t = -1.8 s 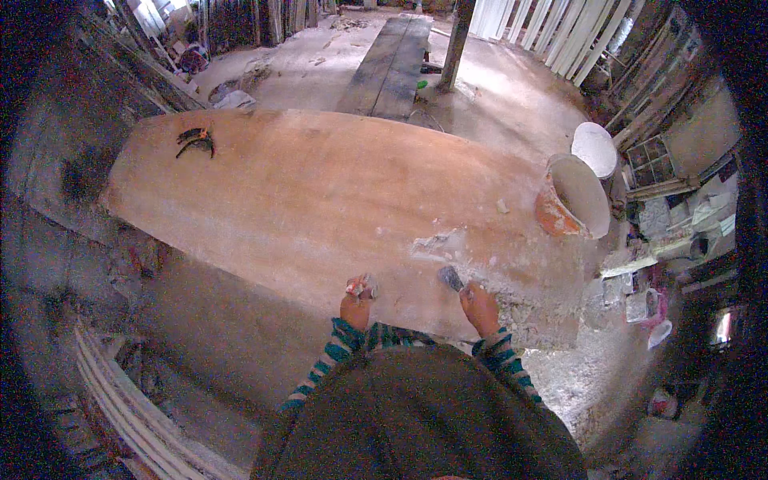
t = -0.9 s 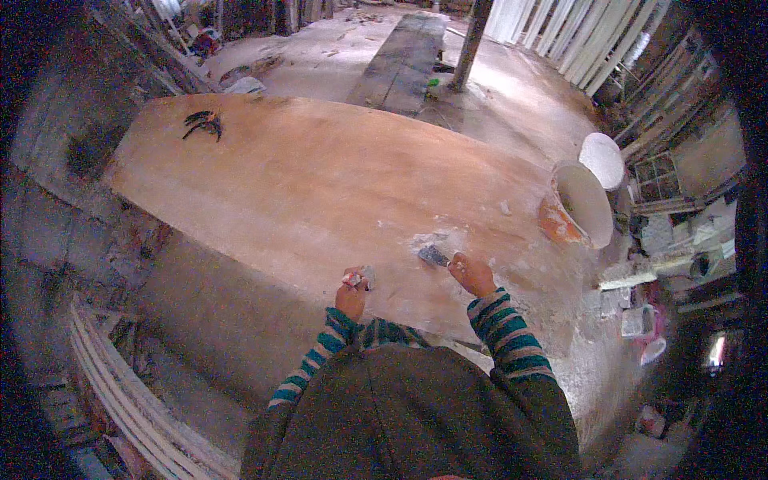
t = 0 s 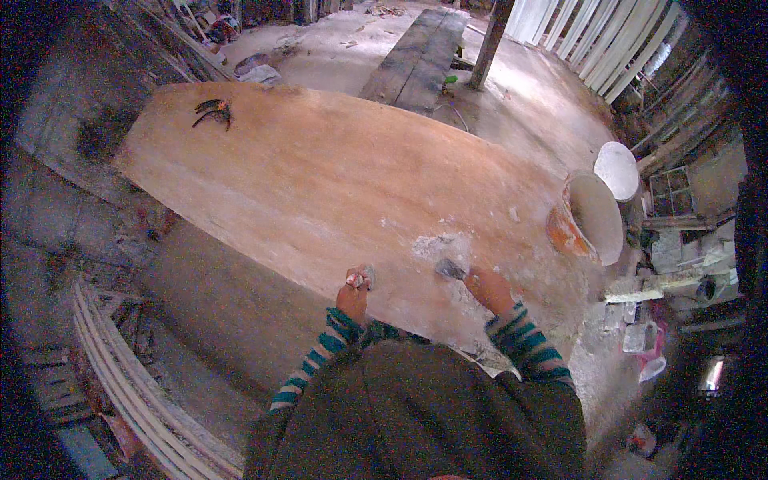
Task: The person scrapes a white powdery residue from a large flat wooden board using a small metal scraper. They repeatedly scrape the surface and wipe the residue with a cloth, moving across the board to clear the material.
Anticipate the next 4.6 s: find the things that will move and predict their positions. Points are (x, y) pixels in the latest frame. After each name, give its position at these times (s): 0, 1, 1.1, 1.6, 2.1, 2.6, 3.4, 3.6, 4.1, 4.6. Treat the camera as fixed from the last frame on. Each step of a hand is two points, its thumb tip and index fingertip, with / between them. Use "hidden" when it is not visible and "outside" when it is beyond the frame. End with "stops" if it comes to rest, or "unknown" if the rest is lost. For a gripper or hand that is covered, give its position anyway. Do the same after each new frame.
small metal putty scraper: (456, 272) (426, 261) (429, 264) (418, 258) (403, 254) (394, 252) (467, 342) (452, 326) (458, 321) (461, 341)
plaster-covered trowel with red-white handle: (361, 277) (361, 276) (362, 275) (361, 273) (322, 237) (332, 214) (394, 202) (285, 173) (449, 254) (398, 197)
left hand: (366, 282)/(364, 275) (366, 281)/(366, 272) (366, 280)/(366, 273) (370, 274)/(365, 267) (326, 241)/(323, 230) (336, 213)/(335, 210) (394, 210)/(400, 204) (288, 174)/(289, 168) (445, 256)/(454, 249) (396, 203)/(397, 193)
right hand: (465, 278)/(470, 275) (438, 273)/(443, 270) (438, 272)/(443, 269) (425, 267)/(430, 260) (408, 261)/(414, 257) (397, 262)/(404, 262) (464, 357)/(467, 361) (451, 345)/(455, 347) (457, 340)/(463, 340) (455, 358)/(462, 361)

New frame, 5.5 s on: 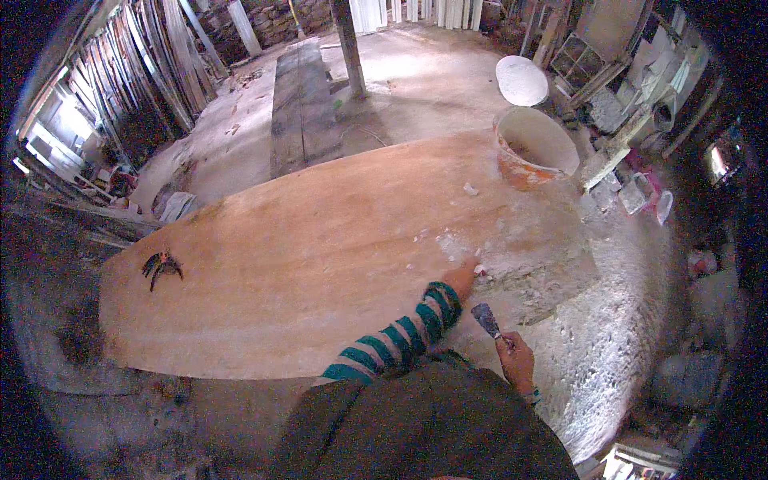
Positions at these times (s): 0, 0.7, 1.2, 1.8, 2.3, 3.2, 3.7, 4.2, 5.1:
small metal putty scraper: (490, 325) (488, 335) (456, 287) (460, 266) (466, 279) (432, 249) (431, 262) (419, 275) (497, 320)
plaster-covered trowel with red-white handle: (478, 265) (508, 267) (365, 256) (375, 271) (375, 270) (380, 266) (379, 267) (378, 263) (475, 249)
left hand: (463, 271)/(464, 265) (502, 268)/(506, 260) (367, 260)/(367, 253) (378, 275)/(376, 272) (380, 272)/(379, 269) (384, 268)/(383, 265) (384, 270)/(382, 264) (382, 269)/(380, 264) (467, 254)/(469, 245)
right hand: (498, 341)/(504, 338) (490, 348)/(495, 343) (465, 306)/(469, 300) (469, 280)/(474, 279) (477, 287)/(481, 285) (438, 258)/(440, 252) (439, 273)/(442, 272) (429, 287)/(434, 284) (499, 337)/(504, 335)

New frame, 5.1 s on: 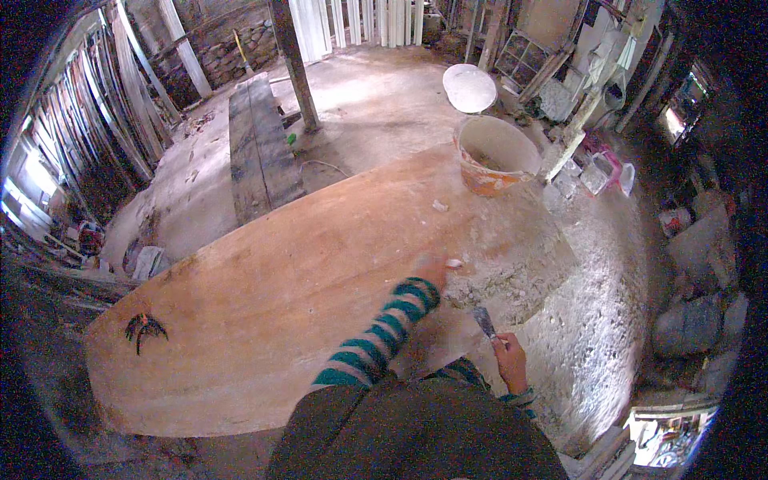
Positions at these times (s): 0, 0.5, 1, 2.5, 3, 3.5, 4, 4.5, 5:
small metal putty scraper: (486, 325) (482, 308) (524, 271) (551, 266) (561, 276) (544, 269) (543, 270) (542, 273) (545, 297)
plaster-covered trowel with red-white handle: (449, 262) (347, 245) (403, 232) (470, 209) (468, 216) (412, 227) (461, 249) (468, 277) (430, 316)
left hand: (442, 269)/(442, 260) (356, 253)/(356, 248) (408, 232)/(405, 226) (466, 219)/(468, 211) (481, 227)/(479, 221) (423, 231)/(420, 222) (468, 249)/(466, 248) (475, 285)/(463, 280) (440, 312)/(431, 309)
right hand: (492, 341)/(496, 337) (498, 323)/(500, 317) (540, 285)/(539, 281) (563, 279)/(558, 276) (572, 288)/(570, 286) (558, 282)/(557, 278) (558, 283)/(556, 278) (557, 286)/(554, 282) (558, 312)/(557, 307)

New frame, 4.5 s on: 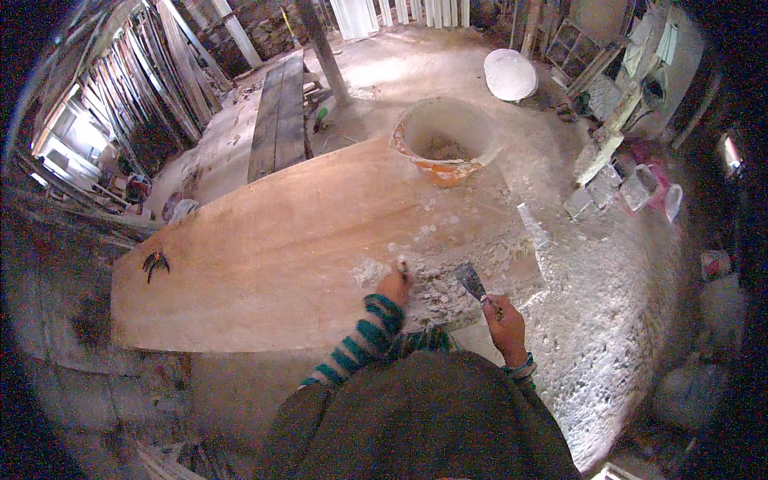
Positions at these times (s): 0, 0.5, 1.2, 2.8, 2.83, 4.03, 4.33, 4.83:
small metal putty scraper: (474, 286) (469, 314) (549, 317) (561, 308) (561, 307) (541, 301) (543, 304) (554, 315)
plaster-covered trowel with red-white handle: (403, 268) (352, 295) (480, 262) (499, 268) (495, 265) (413, 335) (415, 325) (434, 325)
left hand: (408, 278)/(399, 270) (362, 294)/(356, 289) (480, 259)/(473, 257) (499, 269)/(498, 263) (498, 267)/(497, 262) (412, 335)/(404, 333) (411, 327)/(407, 326) (436, 327)/(429, 326)
right hand: (487, 306)/(490, 301) (478, 337)/(483, 331) (555, 336)/(558, 331) (570, 321)/(572, 317) (572, 320)/(574, 316) (548, 316)/(550, 314) (549, 317)/(551, 315) (560, 328)/(560, 325)

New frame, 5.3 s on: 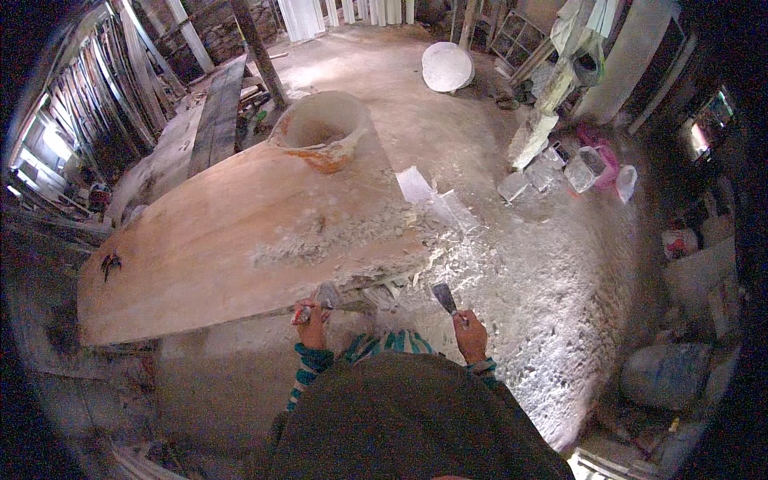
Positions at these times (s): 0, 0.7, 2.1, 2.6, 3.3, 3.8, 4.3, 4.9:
small metal putty scraper: (448, 302) (444, 279) (364, 316) (340, 354) (345, 354) (318, 323) (294, 297) (275, 273)
plaster-covered trowel with red-white handle: (317, 302) (315, 309) (296, 262) (283, 249) (318, 229) (292, 224) (225, 269) (228, 272)
left hand: (316, 303)/(311, 305) (316, 311)/(311, 312) (304, 268)/(305, 258) (291, 258)/(290, 251) (311, 236)/(313, 228) (296, 227)/(303, 220) (229, 267)/(227, 265) (230, 271)/(227, 267)
right hand: (456, 316)/(460, 315) (452, 290)/(457, 290) (354, 343)/(372, 335) (326, 375)/(342, 370) (325, 373)/(341, 371) (306, 345)/(323, 339) (290, 318)/(300, 313) (270, 295)/(278, 293)

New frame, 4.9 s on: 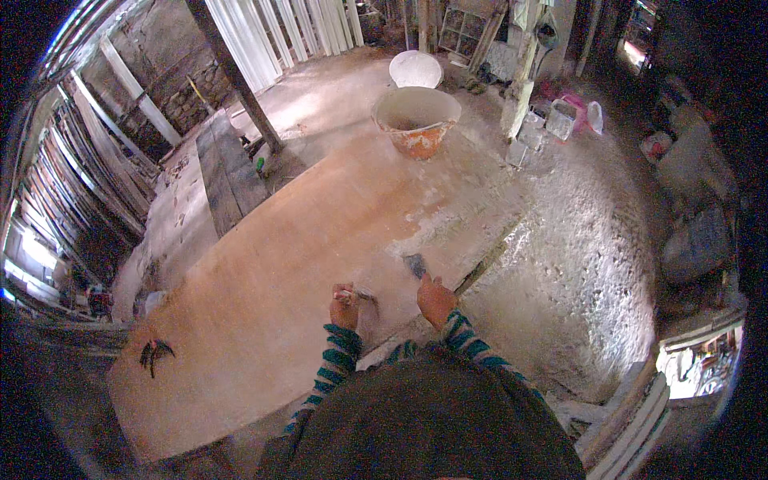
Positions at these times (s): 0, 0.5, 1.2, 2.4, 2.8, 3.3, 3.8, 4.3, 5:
small metal putty scraper: (418, 268) (416, 266) (414, 273) (410, 270) (405, 275) (395, 260) (393, 259) (393, 270) (425, 264)
plaster-covered trowel with red-white handle: (353, 296) (360, 301) (361, 306) (367, 307) (361, 306) stops
left hand: (355, 294)/(350, 292) (365, 304)/(359, 299) (368, 318)/(361, 294) (361, 307)/(369, 303) (365, 311)/(360, 294) (363, 314)/(359, 301) (364, 308)/(361, 297) (364, 311)/(363, 300) (361, 308)/(358, 303)
right hand: (422, 291)/(427, 286) (419, 286)/(427, 280) (415, 293)/(424, 289) (411, 281)/(419, 280) (407, 294)/(416, 292) (397, 280)/(404, 277) (396, 277)/(403, 274) (394, 284)/(400, 282) (421, 281)/(429, 278)

